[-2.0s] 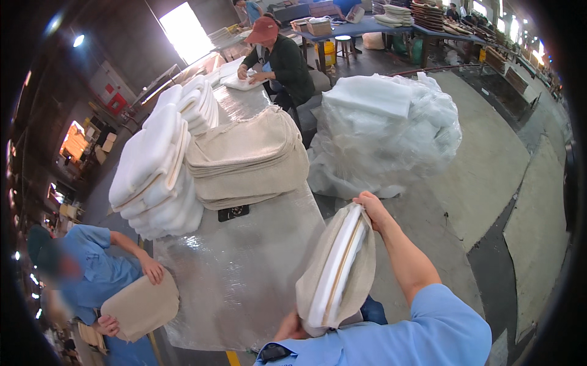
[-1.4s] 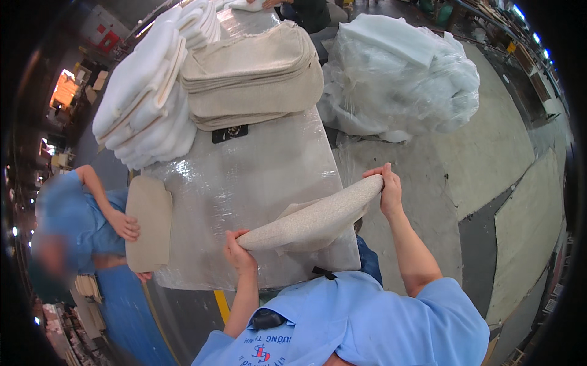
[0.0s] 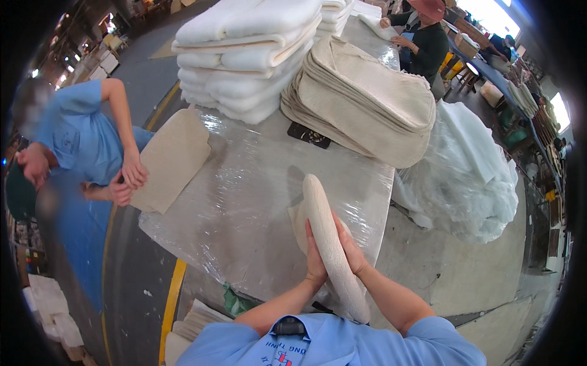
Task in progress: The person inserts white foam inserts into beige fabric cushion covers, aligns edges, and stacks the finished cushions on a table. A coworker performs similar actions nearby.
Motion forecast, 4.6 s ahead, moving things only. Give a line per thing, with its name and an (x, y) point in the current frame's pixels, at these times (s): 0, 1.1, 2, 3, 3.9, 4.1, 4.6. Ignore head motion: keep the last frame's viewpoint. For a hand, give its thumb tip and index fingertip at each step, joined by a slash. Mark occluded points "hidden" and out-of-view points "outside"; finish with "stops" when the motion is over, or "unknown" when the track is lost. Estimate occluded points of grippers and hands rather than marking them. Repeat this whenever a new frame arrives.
foam cushion in beige cover: (332, 247) (321, 239) (371, 279) (330, 276) (317, 302) (297, 334) outside
left hand: (313, 234)/(310, 220) (314, 152)/(316, 159) (353, 267)/(367, 243) (268, 259)/(272, 250) (285, 360)/(291, 346) outside outside
right hand: (342, 227)/(329, 211) (353, 315)/(365, 295) (408, 295)/(401, 285) (389, 272)/(385, 271) (341, 283)/(335, 272) (305, 335)/(296, 325) outside

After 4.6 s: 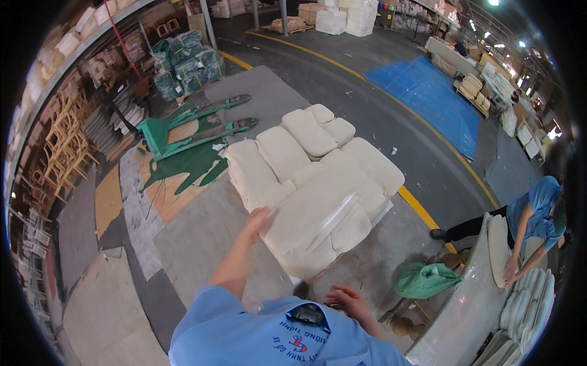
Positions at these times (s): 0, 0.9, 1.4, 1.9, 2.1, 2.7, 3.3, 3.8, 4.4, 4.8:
foam cushion in beige cover: (310, 215) (306, 194) (379, 252) stops
white foam insert: hidden hidden hidden hidden hidden hidden hidden hidden (491, 343) (434, 350)
left hand: (275, 205)/(269, 209) (266, 200)/(272, 201) (294, 228)/(294, 228) (392, 317)/(387, 309) (404, 328)/(399, 321) (455, 336)/(451, 330) (443, 339)/(436, 335) (436, 337)/(430, 335) (463, 301)/(459, 297) (452, 300)/(446, 306)
right hand: (341, 292)/(338, 288) (375, 303)/(372, 303) (372, 340)/(370, 340) outside outside outside unknown

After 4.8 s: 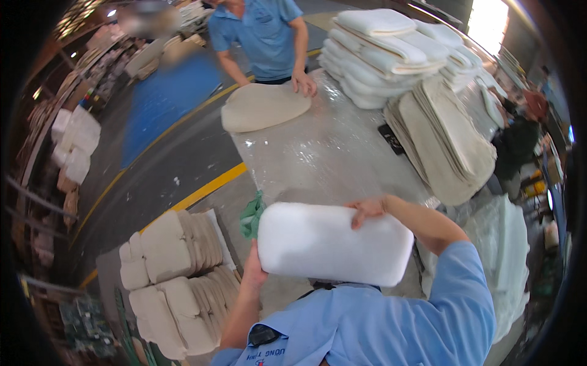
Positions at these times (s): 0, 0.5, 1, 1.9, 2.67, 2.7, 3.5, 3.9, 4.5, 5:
white foam insert: (334, 243) (336, 232) (345, 231) (338, 235) stops
beige fabric cover: (457, 128) (457, 128) (457, 128) (452, 129) (420, 151) (408, 151) (333, 226) (324, 227) (349, 128) (358, 160)
left hand: (253, 237)/(269, 235) (262, 239)/(270, 242) (278, 227)/(284, 227) (272, 268)/(256, 259) (372, 215)/(366, 188) (356, 216)/(356, 196) (309, 233)/(308, 212) (301, 225)/(303, 204) (258, 227)/(258, 218) (260, 222)/(261, 223)
right hand: (352, 229)/(336, 217) (406, 209)/(403, 210) (398, 228)/(397, 231) (443, 116)/(439, 118) (458, 116)/(458, 121) (452, 119)/(452, 123) (312, 230)/(307, 208) (314, 220)/(304, 193) (376, 93)/(373, 80) (397, 199)/(396, 202)

